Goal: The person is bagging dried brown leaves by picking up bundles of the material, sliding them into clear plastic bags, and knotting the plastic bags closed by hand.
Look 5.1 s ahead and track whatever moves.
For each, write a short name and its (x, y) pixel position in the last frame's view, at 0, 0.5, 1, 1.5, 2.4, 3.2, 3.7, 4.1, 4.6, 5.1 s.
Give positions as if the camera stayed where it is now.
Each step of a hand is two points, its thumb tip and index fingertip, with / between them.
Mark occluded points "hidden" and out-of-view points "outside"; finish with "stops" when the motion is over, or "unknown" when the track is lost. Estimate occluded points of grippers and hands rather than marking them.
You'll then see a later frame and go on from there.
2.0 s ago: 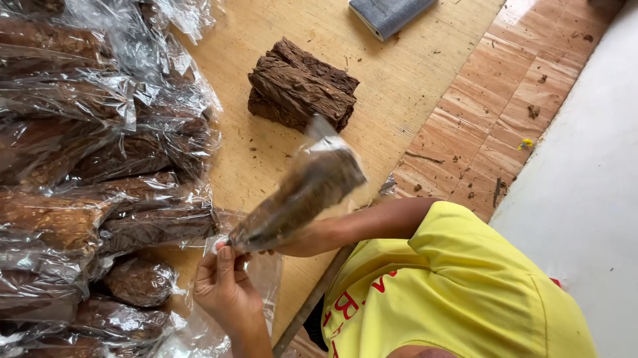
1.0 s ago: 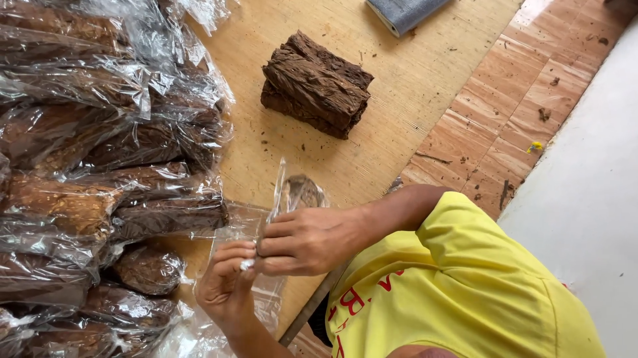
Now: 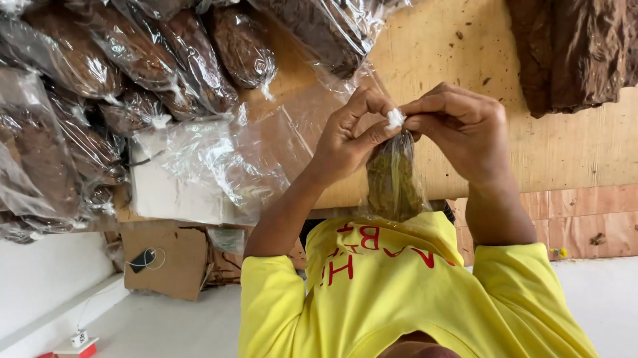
leaf bundle in clear plastic bag: (395, 177) (384, 185) (363, 182) (364, 186) (389, 128) (565, 271) hidden hidden hidden hidden
clear plastic bag: (309, 129) (309, 129) (309, 129) (309, 129) (309, 129) (309, 129) (329, 139) (354, 111) (304, 117) (370, 106)
left hand: (398, 126)/(396, 119) (389, 127)/(390, 115) (394, 123)/(391, 120) (401, 125)/(405, 114) (348, 90)/(340, 75) (370, 116)/(358, 112) (354, 130)/(344, 125) (330, 95)/(336, 97) (240, 94)/(240, 52) (296, 114)/(264, 123)
right hand: (402, 119)/(406, 111) (395, 132)/(405, 128) (398, 118)/(402, 89) (417, 100)/(420, 101) (413, 165)/(417, 117) (602, 232)/(592, 233) (516, 197)/(528, 211) (467, 258)/(449, 243) (371, 168)/(351, 137) (412, 138)/(409, 141)

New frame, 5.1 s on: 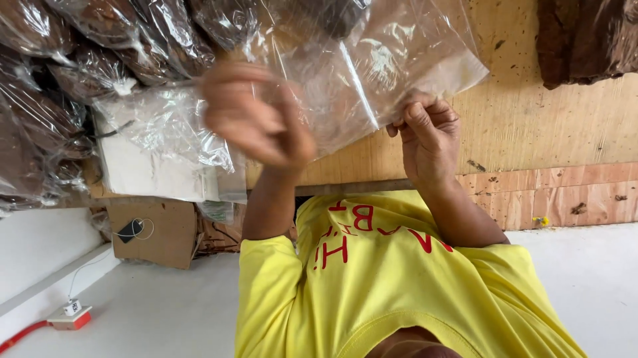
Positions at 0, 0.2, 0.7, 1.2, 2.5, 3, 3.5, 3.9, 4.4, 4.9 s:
dried brown leaf bundle: (604, 40) (604, 40) (604, 40) (604, 40) outside (458, 121) (415, 127) (410, 129) (444, 117) (409, 128)
clear plastic bag: (364, 70) (376, 65) (383, 69) (399, 62) (431, 62) (369, 57) (357, 41) (353, 35) (370, 57) (339, 39)
left hand: (276, 79)/(235, 91) (415, 119)/(413, 100) (413, 99)/(404, 107) (398, 102)/(380, 100) (363, 85)/(398, 51) (380, 85)/(394, 35) (392, 78)/(410, 37) (385, 75)/(455, 67) (402, 102)/(476, 102) (392, 101)/(472, 86)
right hand: (410, 109)/(407, 113) (415, 109)/(420, 117) (391, 124)/(423, 122) (445, 100)/(430, 113) outside (471, 135)/(498, 64) (411, 134)/(446, 77) (420, 127)/(427, 81) (467, 115)/(456, 79) (422, 131)/(427, 87)

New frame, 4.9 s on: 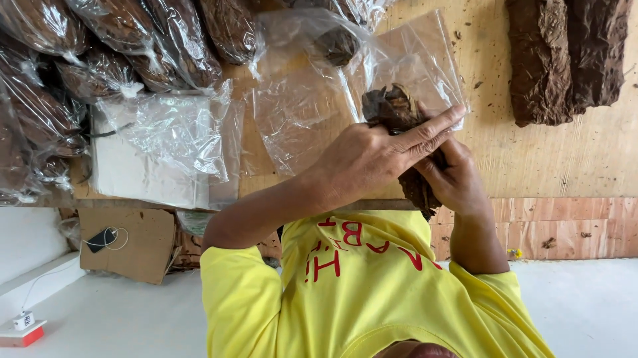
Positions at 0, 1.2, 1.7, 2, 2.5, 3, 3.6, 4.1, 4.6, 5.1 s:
dried brown leaf bundle: (407, 147) (418, 111) (401, 114) (346, 75) (314, 66) (256, 49) (302, 63) (303, 64) (379, 136) (396, 188)
clear plastic bag: (354, 65) (418, 118) (411, 121) (361, 85) (333, 75) (284, 60) (300, 66) (314, 76) (413, 139) (397, 180)
left hand: (389, 124)/(460, 117) (390, 156)/(366, 107) (410, 130)/(410, 108) (347, 69)/(354, 55) (356, 86)/(357, 70) (311, 61)/(292, 35) (356, 84)/(350, 66) (316, 57)/(333, 46) (203, 53)/(254, 26) (409, 175)/(439, 135)
right hand: (414, 155)/(419, 115) (438, 156)/(426, 144) (429, 122)/(411, 105) (427, 120)/(406, 102) (392, 131)/(403, 85) (426, 130)/(472, 75) (393, 101)/(398, 67) (373, 145)/(381, 114) (598, 186)/(589, 182) (413, 135)/(400, 129)

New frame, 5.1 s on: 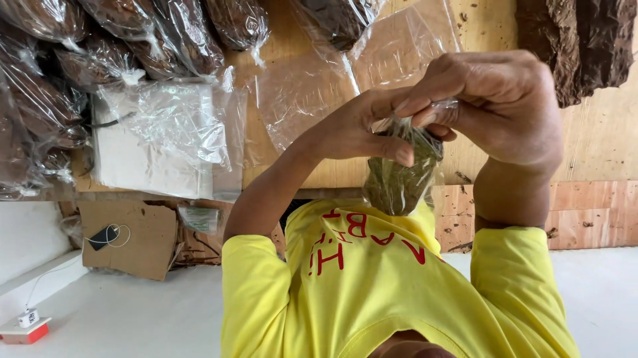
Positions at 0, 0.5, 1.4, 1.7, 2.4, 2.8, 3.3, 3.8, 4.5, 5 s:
dried brown leaf bundle: (401, 171) (391, 202) (348, 216) (353, 216) (322, 172) (300, 140) (422, 185) (422, 41) (385, 214) (406, 211)
clear plastic bag: (402, 164) (396, 190) (355, 209) (359, 210) (405, 208) (307, 146) (430, 190) (409, 52) (391, 206) (411, 205)
left hand: (413, 159)/(444, 118) (431, 161)/(427, 183) (424, 180)/(393, 204) (416, 168)/(392, 195) (403, 219)/(374, 215) (414, 204)/(398, 186) (414, 199)/(425, 192) (403, 100)/(396, 96) (401, 207)/(404, 194) (404, 182)/(410, 189)
right hand: (418, 116)/(404, 110) (423, 110)/(425, 99) (434, 146)/(433, 138) (466, 140)/(462, 136) (410, 220)/(415, 207) (476, 217)/(454, 205) (453, 177)/(444, 165) (390, 163)/(385, 155) (403, 212)/(408, 164) (431, 169)/(408, 163)

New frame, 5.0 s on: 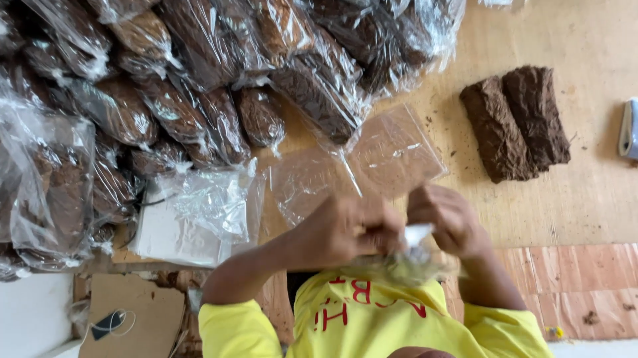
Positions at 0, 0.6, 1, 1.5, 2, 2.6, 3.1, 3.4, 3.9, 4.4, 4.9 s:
dried brown leaf bundle: (401, 266) (406, 129) (410, 227) (399, 216) (391, 222) (364, 219) (364, 220) (359, 219) (356, 226) (369, 209) (431, 281)
clear plastic bag: (404, 261) (406, 133) (410, 227) (398, 212) (390, 218) (366, 215) (366, 217) (360, 215) (358, 223) (368, 202) (427, 282)
left hand: (391, 237)/(397, 243) (396, 169)/(391, 163) (405, 230)/(407, 217) (385, 184)/(385, 182) (377, 186)/(379, 185) (371, 175)/(372, 168) (377, 174)/(377, 166) (375, 171)/(377, 163) (387, 175)/(387, 159) (361, 159)/(346, 131) (358, 166)/(366, 168)
right hand: (419, 230)/(401, 228) (396, 179)/(400, 182) (422, 235)/(425, 228) (398, 173)/(403, 173) (387, 191)/(390, 181) (379, 177)/(388, 174) (391, 171)/(391, 172) (387, 166)/(389, 168) (399, 159)/(399, 159) (363, 226)/(369, 183) (447, 287)/(427, 259)

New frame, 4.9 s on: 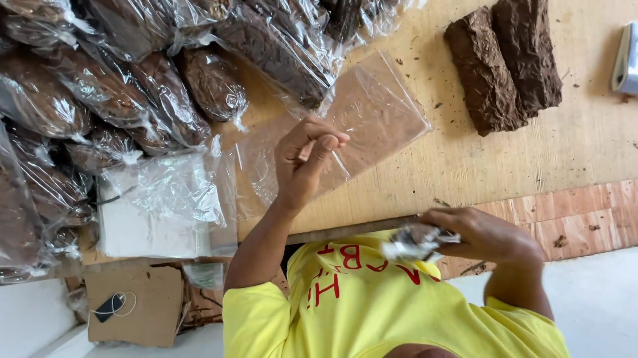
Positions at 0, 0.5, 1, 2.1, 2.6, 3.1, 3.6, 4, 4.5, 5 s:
clear plastic bag: (334, 134) (334, 134) (334, 132) (345, 104) (291, 117) (319, 112) (375, 140) (425, 107) (337, 134) (340, 132)
left hand: (332, 139)/(342, 139) (333, 120)/(337, 112) (355, 143)/(342, 133) (299, 112)/(302, 104) (243, 114)/(254, 79) (392, 196)/(385, 116) (365, 132)/(356, 131) (299, 118)/(291, 112) (383, 169)/(364, 142) (377, 162)/(358, 159)
right hand: (435, 245)/(414, 220) (441, 200)/(446, 211) (401, 238)/(406, 229) (410, 121)/(413, 109) (360, 149)/(362, 142) (375, 150)/(374, 154) (493, 130)/(497, 137) unknown

